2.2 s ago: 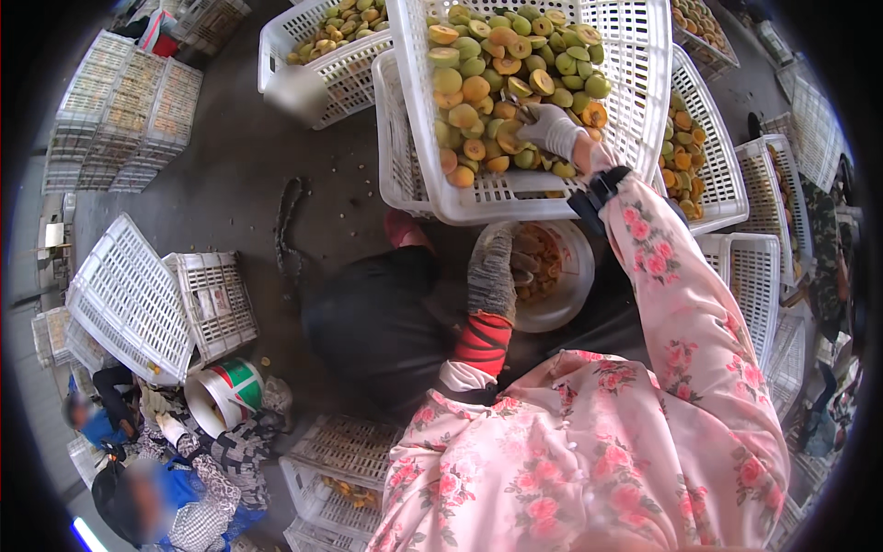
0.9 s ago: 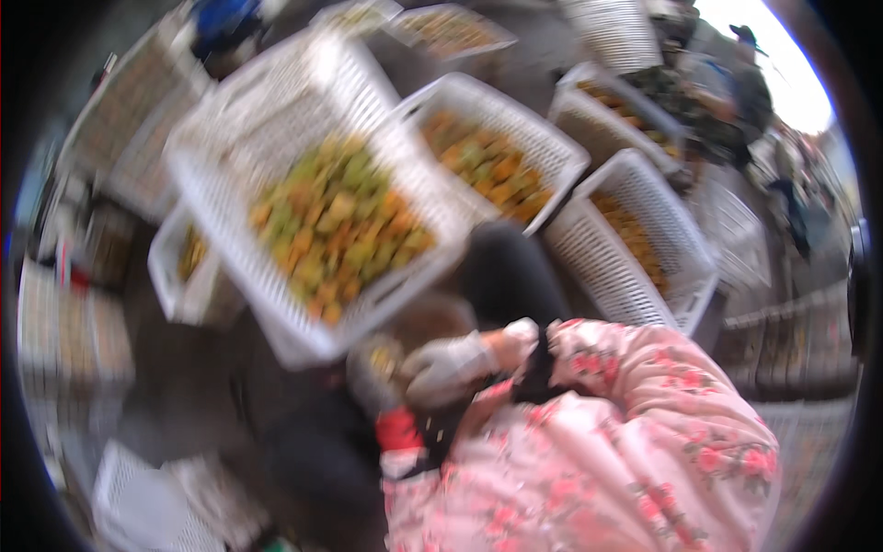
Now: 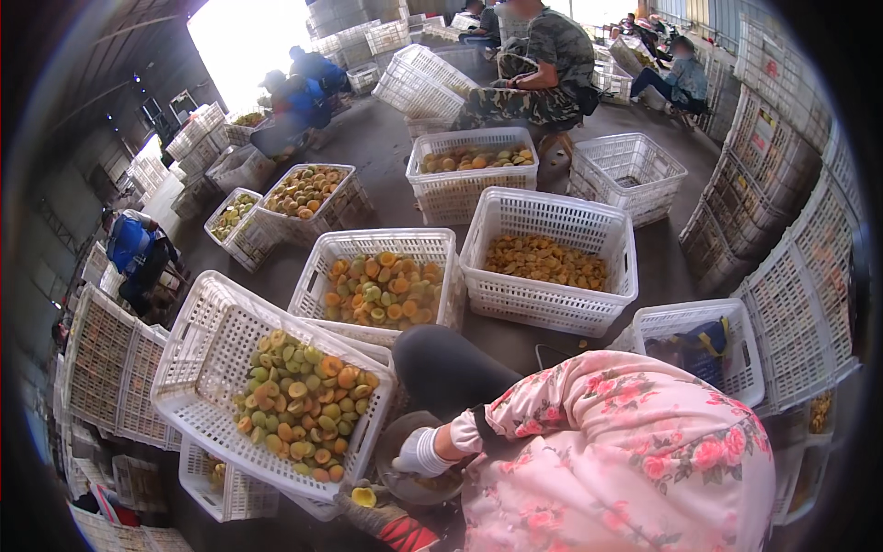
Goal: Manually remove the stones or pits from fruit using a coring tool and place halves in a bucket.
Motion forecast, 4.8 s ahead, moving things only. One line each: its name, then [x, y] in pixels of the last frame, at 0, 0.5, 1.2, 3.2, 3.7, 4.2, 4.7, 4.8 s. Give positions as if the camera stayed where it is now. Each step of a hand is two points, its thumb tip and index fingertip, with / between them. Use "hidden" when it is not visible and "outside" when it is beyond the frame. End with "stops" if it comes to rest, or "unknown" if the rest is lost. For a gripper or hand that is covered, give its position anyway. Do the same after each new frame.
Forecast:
metal coring tool: [367, 456] [336, 429] [296, 290] hidden [357, 440] [303, 417] [333, 435] [339, 444]
white crate of mostly green fruit halves: [273, 386] [273, 386] [273, 386] [286, 428] [280, 412] stops
left hand: [337, 493]/[346, 484] [364, 468]/[376, 461] [376, 449]/[384, 444] [373, 452]/[394, 448] [427, 452]/[424, 448] [432, 445]/[418, 442] [354, 447]/[378, 434] [334, 460]/[355, 440]
right hand: [415, 474]/[407, 466] [372, 434]/[366, 428] [309, 304]/[307, 301] unknown

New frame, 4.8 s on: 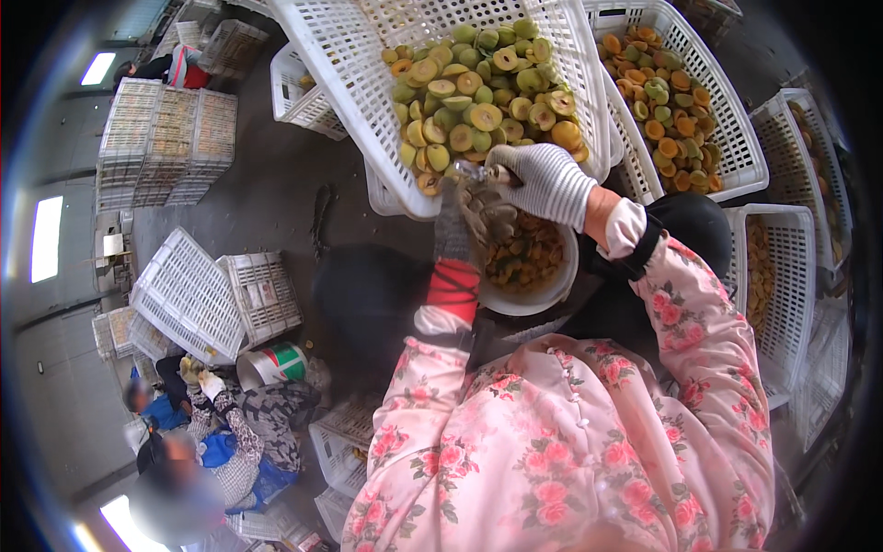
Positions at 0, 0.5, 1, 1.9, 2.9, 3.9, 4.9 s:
metal coring tool: [476, 171] [498, 156] [476, 169] [476, 231] [474, 235] [474, 229] [486, 254]
yellow-orange fruit half: hidden hidden [476, 206] [460, 228] [459, 235] [458, 220] [454, 223]
left hand: [451, 177]/[492, 178] [479, 188]/[482, 183] [465, 187]/[480, 178] [426, 192]/[461, 206] [431, 179]/[471, 191] [423, 187]/[460, 199] [412, 188]/[451, 197]
right hand: [505, 171]/[504, 163] [520, 164]/[519, 149] [488, 201]/[489, 179] [499, 255]/[498, 233] [497, 259]/[499, 238] [476, 266]/[479, 247] [496, 275]/[491, 249]

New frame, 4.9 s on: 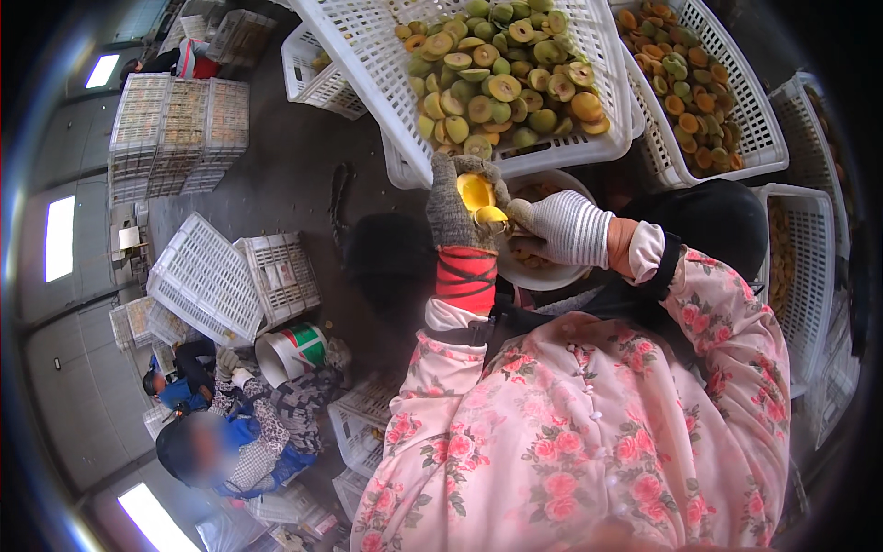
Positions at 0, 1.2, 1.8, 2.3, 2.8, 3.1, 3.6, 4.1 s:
metal coring tool: [508, 225] [545, 92] [479, 126] [510, 160] [497, 191] [498, 200] [493, 217] [496, 216]
yellow-green fruit half: [477, 148] [477, 148] [478, 158] [497, 183] [483, 191] [483, 202] [475, 210] [484, 204]
left hand: [431, 157]/[470, 166] [456, 146]/[457, 146] [456, 149]/[462, 149] [468, 170]/[491, 161] [444, 170]/[483, 177] [440, 177]/[485, 182] [439, 168]/[479, 184] [449, 157]/[483, 178]
right hand: [518, 246]/[513, 219] [552, 119]/[558, 106] [491, 149]/[494, 144] [506, 182]/[521, 170] [517, 205]/[526, 188] [524, 220]/[523, 198] [509, 251]/[511, 231] [510, 248]/[516, 232]

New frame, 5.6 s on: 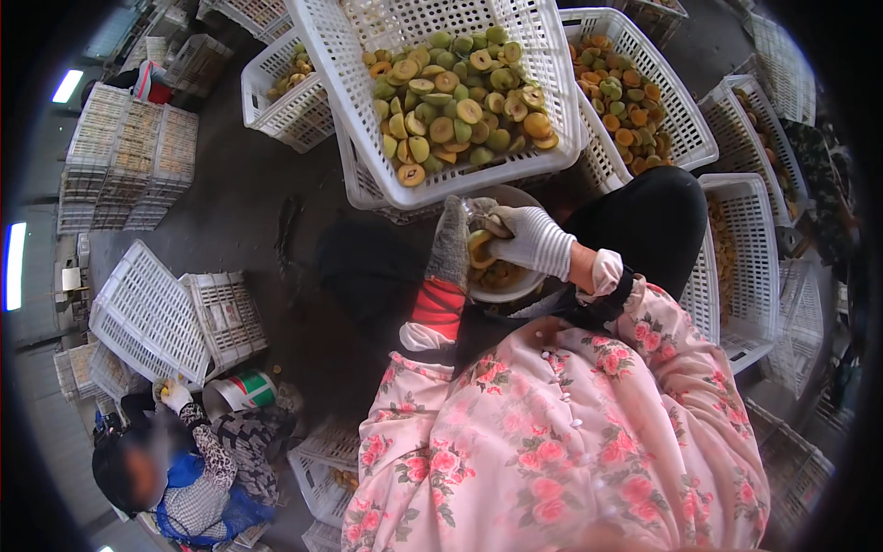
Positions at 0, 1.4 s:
metal coring tool: [481, 217] [470, 191]
orange fruit half: [537, 126] [462, 220]
left hand: [451, 198]/[481, 200] [428, 200]/[457, 190]
right hand: [495, 241]/[494, 219] [471, 222]/[464, 206]

